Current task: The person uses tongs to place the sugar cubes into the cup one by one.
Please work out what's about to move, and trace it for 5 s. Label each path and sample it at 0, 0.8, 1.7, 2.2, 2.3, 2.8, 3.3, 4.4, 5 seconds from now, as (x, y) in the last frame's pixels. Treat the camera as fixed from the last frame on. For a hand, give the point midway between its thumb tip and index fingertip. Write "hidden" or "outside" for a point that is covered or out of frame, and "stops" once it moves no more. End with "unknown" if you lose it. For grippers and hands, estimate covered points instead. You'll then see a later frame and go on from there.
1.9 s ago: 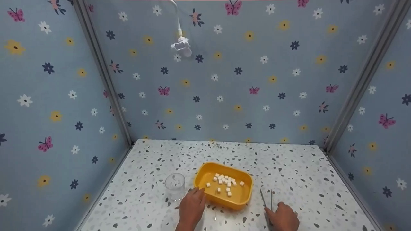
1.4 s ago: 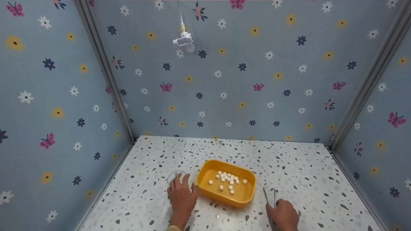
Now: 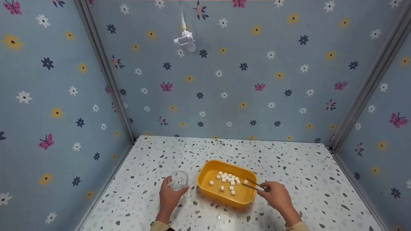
metal tongs: (256, 186) (239, 191) (235, 185) (209, 173) (203, 173) (188, 177) (187, 176) (231, 188) (230, 188)
white sugar cube: (233, 192) (232, 192) (227, 183) (199, 171) (193, 171) (180, 175) hidden hidden hidden
right hand: (254, 187) (239, 189) (236, 185) (209, 174) (204, 174) (189, 176) (189, 176) (232, 187) (229, 187)

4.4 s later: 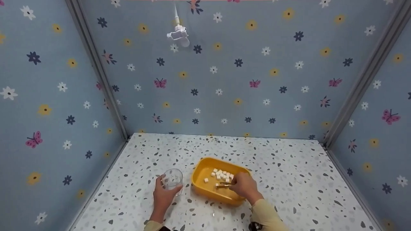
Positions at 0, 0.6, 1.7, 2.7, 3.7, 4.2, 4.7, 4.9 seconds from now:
metal tongs: (225, 185) (224, 186) (205, 177) (182, 179) (220, 182) (234, 186) stops
white sugar cube: (217, 185) (218, 185) (198, 175) hidden hidden hidden hidden hidden
right hand: (227, 184) (224, 185) (205, 177) (183, 178) (221, 182) (233, 185) stops

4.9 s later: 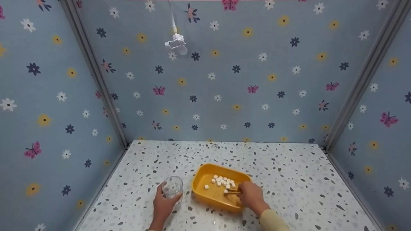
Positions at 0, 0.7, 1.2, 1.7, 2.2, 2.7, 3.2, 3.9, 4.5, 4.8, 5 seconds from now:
metal tongs: (234, 192) (217, 185) (188, 182) (180, 183) (181, 184) (203, 181) (217, 184) (214, 187) (217, 183) stops
white sugar cube: (226, 191) (209, 183) (179, 182) (171, 183) hidden hidden hidden hidden hidden hidden hidden
right hand: (232, 191) (216, 183) (189, 181) (180, 182) (183, 182) (203, 180) (217, 182) (214, 186) (216, 183) stops

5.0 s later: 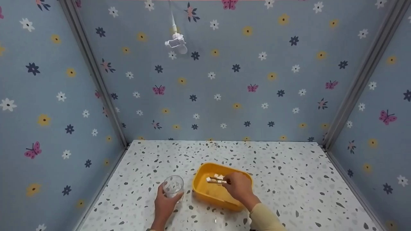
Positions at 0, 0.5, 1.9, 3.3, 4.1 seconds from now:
metal tongs: (218, 181) (197, 181) (197, 184) (240, 183) (240, 185)
white sugar cube: (208, 179) (187, 180) hidden hidden hidden
right hand: (217, 179) (197, 180) (197, 184) (239, 183) (240, 184)

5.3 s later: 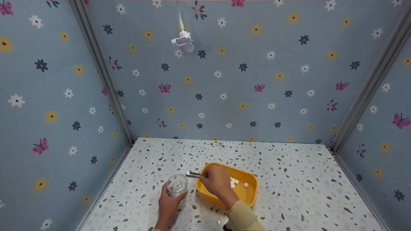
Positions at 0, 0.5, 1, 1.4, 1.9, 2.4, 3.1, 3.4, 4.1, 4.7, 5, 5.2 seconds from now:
metal tongs: (196, 175) (188, 181) (195, 179) (212, 181) (252, 180) (250, 184) (251, 184) (250, 185) (233, 184) (191, 178) (188, 180) (187, 182)
white sugar cube: (187, 173) (180, 180) hidden hidden hidden hidden hidden hidden hidden hidden hidden hidden
white sugar cube: (246, 185) (246, 185) (246, 185) (246, 185) (246, 185) (246, 185) (246, 184) (245, 185) (224, 181) (182, 175) (179, 179) (178, 180)
right hand: (197, 174) (189, 180) (195, 179) (213, 181) (250, 179) (250, 180) (249, 182) (249, 183) (231, 184) (192, 177) (189, 180) (187, 181)

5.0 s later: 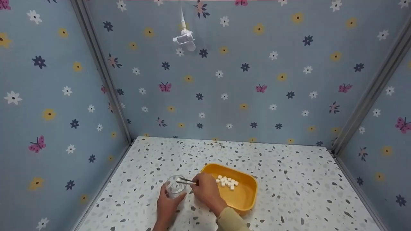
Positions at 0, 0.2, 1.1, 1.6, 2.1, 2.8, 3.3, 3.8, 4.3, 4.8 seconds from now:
metal tongs: (187, 182) (186, 183) (222, 178) (239, 187) (238, 189) (235, 187) (212, 182) (187, 184) (187, 184) (209, 180)
white sugar cube: (232, 187) (232, 187) (232, 187) (232, 187) (231, 187) (227, 185) (203, 178) (177, 182) hidden hidden
right hand: (188, 181) (186, 182) (222, 177) (239, 186) (238, 188) (235, 188) (212, 182) (187, 184) (188, 185) (210, 180)

